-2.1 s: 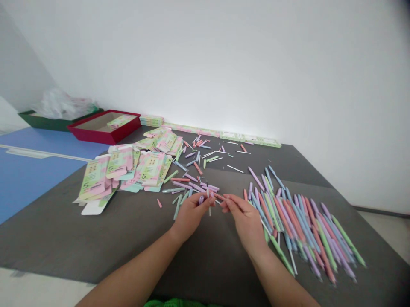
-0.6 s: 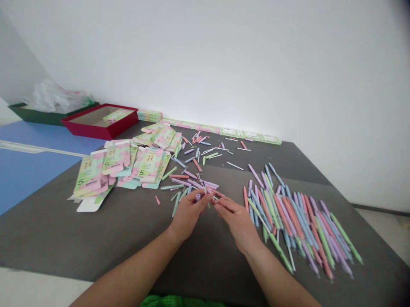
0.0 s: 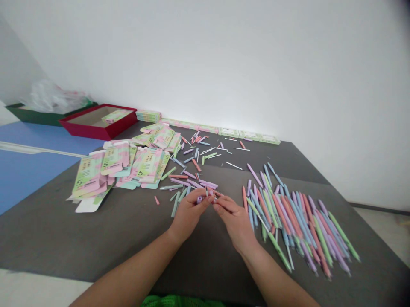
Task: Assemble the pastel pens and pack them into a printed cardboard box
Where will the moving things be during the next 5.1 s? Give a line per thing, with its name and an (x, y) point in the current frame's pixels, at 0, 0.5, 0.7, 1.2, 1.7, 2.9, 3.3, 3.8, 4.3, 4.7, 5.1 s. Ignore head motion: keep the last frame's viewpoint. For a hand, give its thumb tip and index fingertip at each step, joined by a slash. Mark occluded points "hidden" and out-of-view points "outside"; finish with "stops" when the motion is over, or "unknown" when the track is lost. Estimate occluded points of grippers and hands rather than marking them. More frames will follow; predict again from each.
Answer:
purple pen barrel: (199, 200) (199, 201) (197, 200) (196, 203) (200, 204) (246, 211) (249, 205) (252, 205) (253, 207) (234, 218) (240, 217)
white pen refill: (208, 194) (211, 194) (210, 193) (198, 195) hidden (224, 276) (233, 261) stops
purple pen barrel with clip: hidden hidden hidden hidden hidden hidden hidden hidden (219, 180) (221, 205) (223, 209)
purple pen tip section: hidden hidden hidden hidden hidden hidden hidden hidden (221, 182) (222, 212) (225, 217)
left hand: (213, 197)/(216, 199) (213, 198)/(218, 192) (209, 195)/(213, 192) (197, 183)/(199, 185) (203, 188)/(206, 190) (210, 215)/(209, 202) (204, 178)/(204, 179) (206, 181)/(206, 180) (216, 187)/(215, 188) (225, 217)/(220, 220) (227, 224)/(227, 224)
right hand: (215, 205)/(209, 202) (216, 204)/(210, 199) (217, 203)/(211, 199) (209, 211)/(203, 210) (199, 217)/(193, 217) (254, 231)/(247, 226) (254, 222)/(247, 217) (257, 223)/(250, 219) (258, 226)/(251, 221) (233, 230)/(229, 230) (239, 234)/(236, 230)

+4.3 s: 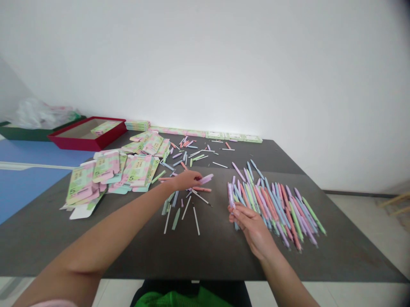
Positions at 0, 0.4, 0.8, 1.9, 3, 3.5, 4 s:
purple pen barrel: (231, 197) (217, 210) (222, 208) (224, 213) (222, 212) (226, 214) (224, 217)
purple pen barrel with clip: (205, 179) (206, 200) (206, 203) (212, 211) (202, 194) (203, 199) (213, 204)
purple pen tip section: (206, 181) (207, 206) (208, 209) (213, 213) (212, 198) (213, 202) (223, 204)
left hand: (202, 185)/(202, 186) (209, 209)/(206, 213) (209, 214)/(211, 215) (220, 225)/(225, 219) (208, 203)/(215, 202) (208, 205)/(214, 203) (217, 208)/(224, 206)
right hand: (234, 212)/(230, 210) (216, 219)/(214, 221) (221, 222)/(219, 220) (225, 218)/(220, 212) (221, 223)/(217, 218) (225, 220)/(222, 219) (220, 218)/(218, 215)

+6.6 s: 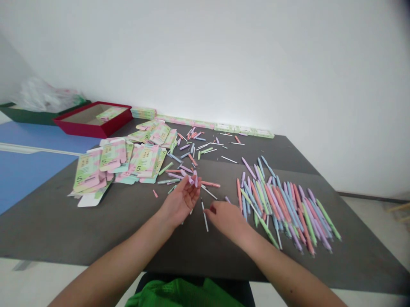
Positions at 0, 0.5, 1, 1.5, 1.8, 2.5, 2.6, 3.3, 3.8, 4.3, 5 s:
white pen refill: (205, 217) (203, 208) (220, 208) (233, 203) (236, 204) (239, 195) (238, 194) (251, 180) (258, 193) (257, 197) (250, 201)
purple pen barrel with clip: (188, 177) (189, 183) (208, 202) (209, 212) (209, 220) (207, 218) stops
purple pen tip section: (195, 179) (196, 184) (215, 207) (227, 208) (228, 209) (229, 203) (228, 200) (241, 193) (242, 209) (242, 211) (235, 205)
left hand: (190, 179)/(197, 178) (190, 182)/(197, 182) (211, 203)/(216, 206) (214, 212)/(217, 223) (218, 225)/(209, 238) (198, 164)/(199, 165) (198, 162)/(198, 164) (225, 187)/(222, 190) (217, 187)/(217, 188) (218, 189)/(218, 191) (226, 191)/(225, 193)
right hand: (208, 209)/(212, 213) (210, 214)/(209, 216) (220, 204)/(217, 207) (229, 198)/(226, 199) (230, 198)/(227, 199) (229, 191)/(226, 194) (228, 189)/(225, 193) (245, 183)/(240, 185) (235, 198)/(234, 206) (234, 200)/(240, 212) (228, 199)/(229, 211)

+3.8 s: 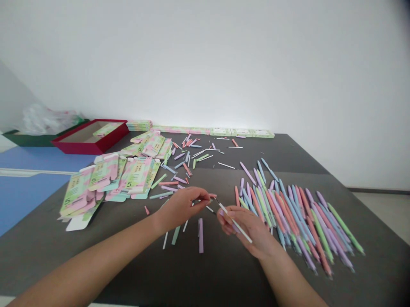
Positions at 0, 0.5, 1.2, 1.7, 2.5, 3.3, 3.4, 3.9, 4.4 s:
white pen refill: (235, 223) (236, 224) (227, 227) (206, 194) (207, 207) hidden hidden hidden hidden
purple pen tip section: (235, 228) (236, 229) (228, 222) (222, 218) (216, 211) stops
left hand: (208, 201)/(209, 202) (208, 204)/(209, 206) (217, 206)/(217, 207) (195, 180)/(198, 182) (200, 203)/(207, 200) (208, 209)/(207, 211) (209, 210)/(209, 212) (217, 216)/(221, 216) (213, 205)/(213, 211)
right hand: (227, 214)/(226, 224) (227, 217)/(234, 230) (219, 215)/(222, 229) (221, 217)/(218, 199) (214, 218)/(213, 198) (216, 218)/(209, 199) (216, 217)/(210, 198) (211, 217)/(206, 206) (212, 215)/(210, 204)

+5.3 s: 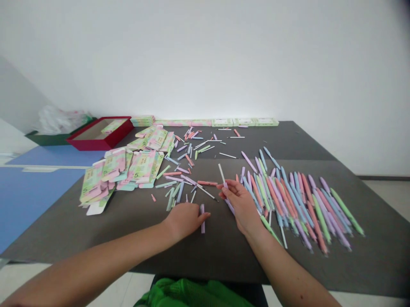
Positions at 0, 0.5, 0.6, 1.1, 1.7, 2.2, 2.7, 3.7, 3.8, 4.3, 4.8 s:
white pen refill: (222, 176) (222, 181) (221, 188) (216, 207) hidden hidden hidden hidden hidden hidden hidden
purple pen barrel with clip: (202, 218) (200, 201) (200, 198) (203, 195) (204, 196) (206, 198) (205, 199) (207, 202) (208, 204) (210, 206) hidden
purple pen tip section: (229, 201) (231, 208) (231, 206) (226, 219) (218, 208) (224, 216) (224, 214) (223, 215) (226, 226) (224, 229) hidden
left hand: (210, 213)/(196, 220) (201, 194)/(203, 206) (203, 191)/(204, 199) (204, 192)/(207, 197) (212, 196)/(214, 202) (213, 198)/(214, 203) (212, 198)/(213, 202) (215, 202)/(215, 206) (215, 203)/(216, 208) (216, 204)/(216, 210) (214, 201)/(218, 210)
right hand: (224, 188)/(224, 183) (225, 194)/(224, 190) (226, 201)/(225, 197) (223, 221)/(221, 217) (221, 212)/(217, 205) (220, 216)/(222, 202) (220, 215)/(221, 214) (221, 219)/(222, 224) (223, 218)/(221, 229) (220, 222)/(220, 235) (254, 184)/(261, 192)

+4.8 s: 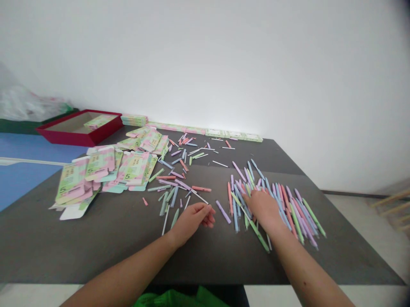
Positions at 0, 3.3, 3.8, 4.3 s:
pink pen tip section: (228, 143) (228, 143) (228, 143) (202, 142)
right hand: (245, 192)/(251, 199) (229, 143)/(231, 140) (230, 143)/(232, 141) (213, 151)/(213, 150)

